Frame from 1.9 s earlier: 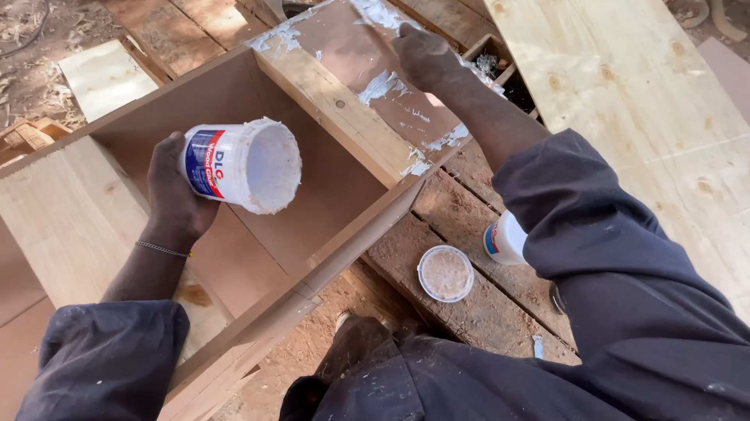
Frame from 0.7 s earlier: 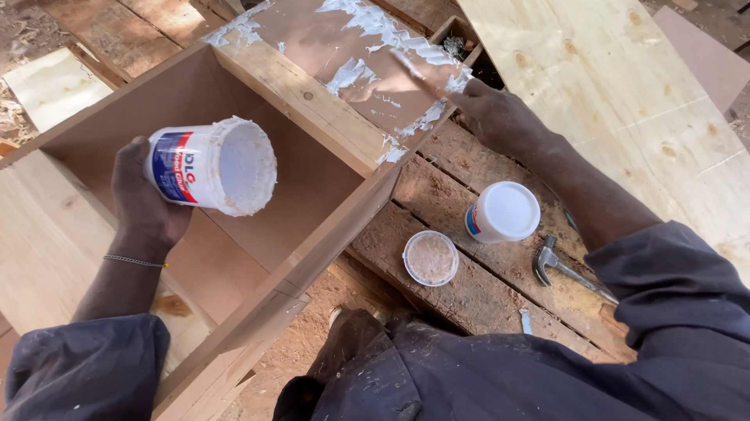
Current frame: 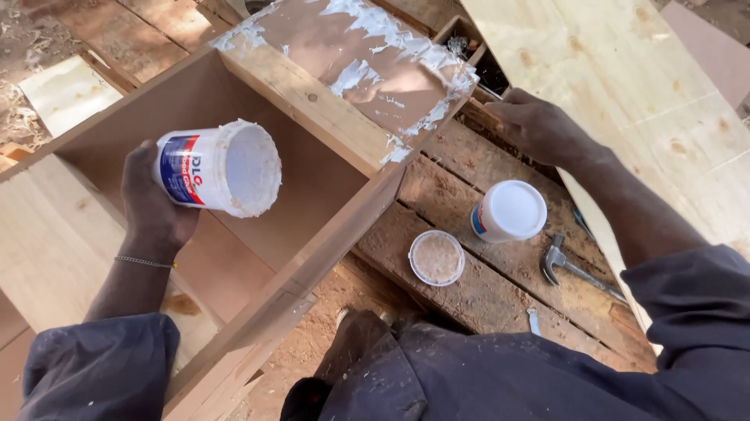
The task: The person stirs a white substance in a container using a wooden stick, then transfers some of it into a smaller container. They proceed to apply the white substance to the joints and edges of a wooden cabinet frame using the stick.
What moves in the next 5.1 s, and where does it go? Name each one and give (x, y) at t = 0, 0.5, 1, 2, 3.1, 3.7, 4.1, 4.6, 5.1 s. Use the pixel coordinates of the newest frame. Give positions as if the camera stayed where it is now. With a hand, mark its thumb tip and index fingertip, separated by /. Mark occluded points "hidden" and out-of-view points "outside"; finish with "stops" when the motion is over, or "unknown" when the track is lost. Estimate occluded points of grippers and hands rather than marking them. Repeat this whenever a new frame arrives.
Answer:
open white glue tub: (219, 170) (221, 169) (218, 163) (237, 180) (227, 184) (228, 183) (229, 180) (233, 181) (223, 186)
wooden stick: (469, 99) (504, 104) (415, 145) (276, 195) (276, 229) (281, 224) (297, 222) (294, 245) (311, 288)
left hand: (153, 143)/(172, 149) (157, 145)/(174, 151) (148, 144)/(181, 135) (169, 144)/(194, 151) (152, 147)/(195, 148) (148, 148)/(188, 151) (146, 146)/(187, 150) (156, 147)/(203, 134) (144, 148)/(204, 134)
right hand: (500, 129)/(480, 107) (527, 130)/(514, 111) (464, 178)/(442, 146) (321, 224)/(294, 200) (298, 260)/(289, 237) (296, 259)/(290, 232) (308, 244)/(305, 231) (310, 259)/(297, 247) (295, 283)/(275, 274)

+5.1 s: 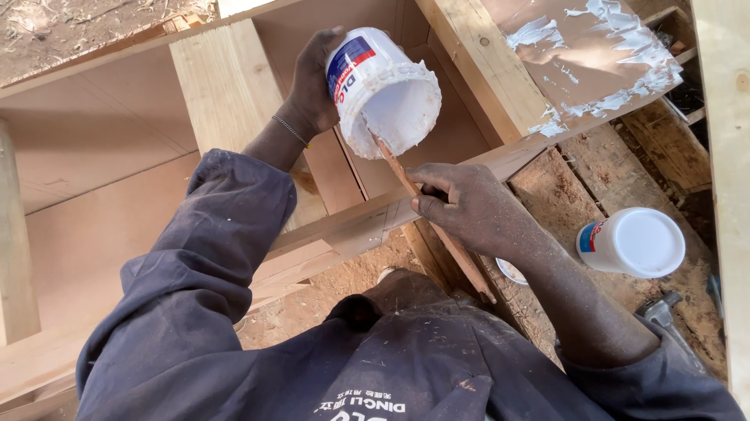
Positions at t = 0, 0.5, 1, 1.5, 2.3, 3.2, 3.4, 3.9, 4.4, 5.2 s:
open white glue tub: (382, 92) (373, 78) (398, 90) (379, 69) (365, 48) (383, 65) (386, 64) (383, 59) (364, 45) (356, 55)
wooden stick: (427, 210) (415, 192) (404, 147) (424, 120) (393, 165) (407, 151) (393, 177) (382, 180) (403, 162) (608, 130)
left hand: (341, 29)/(387, 37) (320, 13)/(364, 40) (343, 28)/(392, 76) (342, 23)/(377, 26) (315, 9)/outside (336, 17)/(388, 25) (358, 24)/(396, 28) (346, 23)/(387, 25) (313, 11)/outside (315, 21)/(352, 20)
right hand: (417, 198)/(399, 185) (410, 180)/(388, 171) (404, 172)/(400, 137) (460, 161)/(435, 154) (395, 156)/(395, 162) (412, 162)/(403, 139) (388, 173)/(384, 140) (378, 169)/(369, 132) (405, 163)/(398, 128) (637, 176)/(624, 150)

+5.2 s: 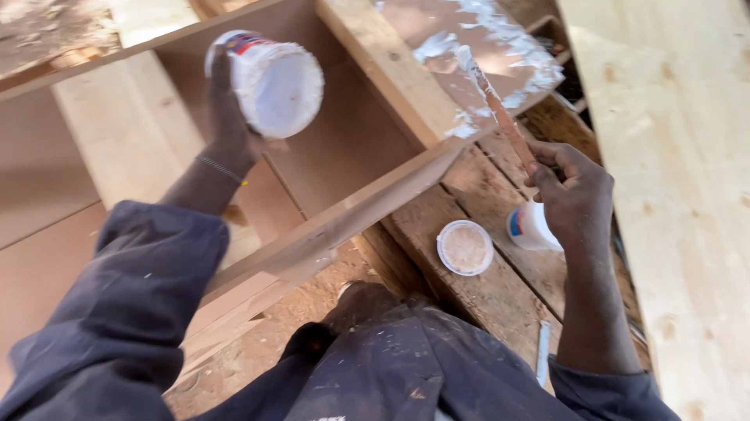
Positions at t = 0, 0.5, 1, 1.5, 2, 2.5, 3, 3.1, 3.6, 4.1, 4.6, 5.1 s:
open white glue tub: (268, 83) (265, 89) (267, 90) (272, 91) (272, 92) (273, 91) (274, 91) (273, 89) (263, 87) outside outside outside
wooden stick: (510, 131) (494, 167) (469, 154) (444, 107) (409, 67) (379, 44) (354, 19) (348, 12) (326, 26) (248, 53) (200, 75) (162, 101)
left hand: (216, 54)/(260, 50) (219, 55)/(254, 53) (223, 53)/(250, 57) (229, 54)/(234, 74) (227, 56)/(231, 78) (227, 54)/(230, 78) (226, 53)/(233, 78) (225, 53)/(232, 78) (208, 52)/(224, 79) outside outside outside
right hand: (540, 168)/(526, 146) (517, 192)/(513, 171) (492, 179)/(486, 157) (465, 136)/(461, 115) (433, 83)/(426, 77) (403, 49)/(399, 54) (381, 28)/(367, 25) (379, 23)/(366, 25) (357, 39)/(345, 39) (278, 70)/(277, 72) (226, 94)/(224, 94) (187, 119)/(178, 108)

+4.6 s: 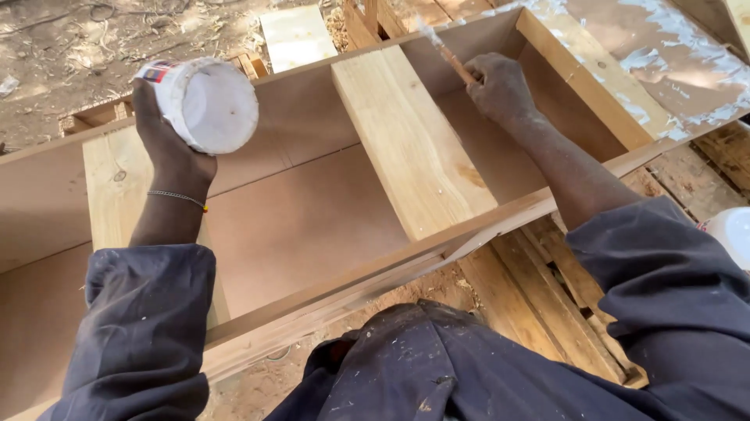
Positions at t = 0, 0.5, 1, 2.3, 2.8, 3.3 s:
open white glue tub: (202, 104) (235, 115) (228, 104) (276, 123) stops
wooden stick: (455, 64) (430, 81) (396, 81) (307, 151) (310, 120) (308, 125)
left hand: (140, 83)/(168, 68) (173, 90)/(211, 71) (167, 92)/(195, 76) (221, 92)/(255, 85) (227, 93)/(260, 91) (227, 90)/(253, 83)
right hand: (470, 81)/(468, 82) (446, 97)/(439, 88) (431, 104)/(424, 99) (350, 163)/(325, 163) (343, 138)/(325, 126) (356, 144)/(320, 132)

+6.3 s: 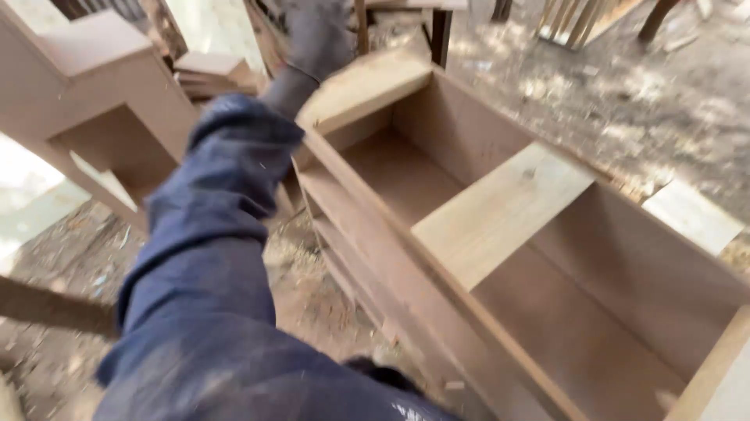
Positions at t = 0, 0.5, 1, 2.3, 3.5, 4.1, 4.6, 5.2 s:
left hand: (342, 30)/(338, 21) (582, 293)/(599, 259) outside outside outside outside outside outside

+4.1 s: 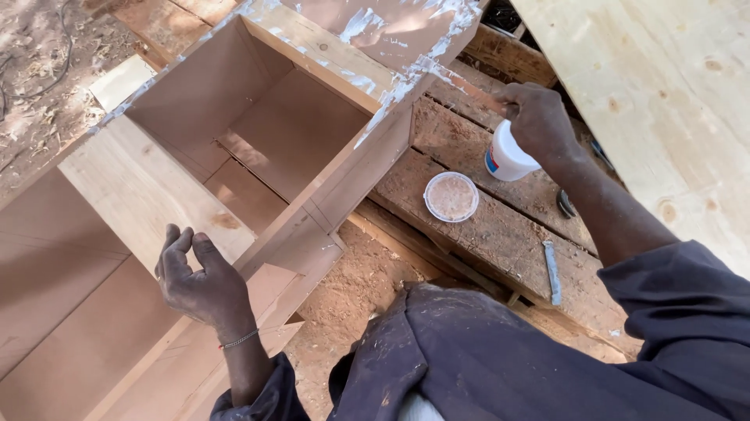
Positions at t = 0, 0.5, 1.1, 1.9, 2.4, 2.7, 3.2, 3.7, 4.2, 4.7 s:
wooden stick: (483, 97) (509, 55) (491, 37) (384, 130) (381, 131) (363, 137) stops
lidded white glue tub: (511, 153) (511, 153) (511, 153) (511, 153) (511, 153) (511, 153) (521, 144) (497, 172) (449, 180) (457, 181)
left hand: (197, 237)/(190, 231) (196, 243)/(197, 239) (197, 240)/(197, 236) (196, 243)/(204, 236) (201, 242)/(207, 234) (204, 241)/(208, 235) (327, 242)/(328, 226) (462, 180)/(464, 188) (426, 164)/(443, 150) (458, 153)/(448, 156)
right hand: (505, 107)/(495, 101) (537, 68)/(524, 64) (501, 66)/(496, 64) (397, 128)/(407, 114) (365, 163)/(359, 183) (344, 185)/(334, 221) (558, 124)/(559, 128) (513, 148)/(526, 148) (513, 158)/(503, 158) (503, 162)/(479, 168)

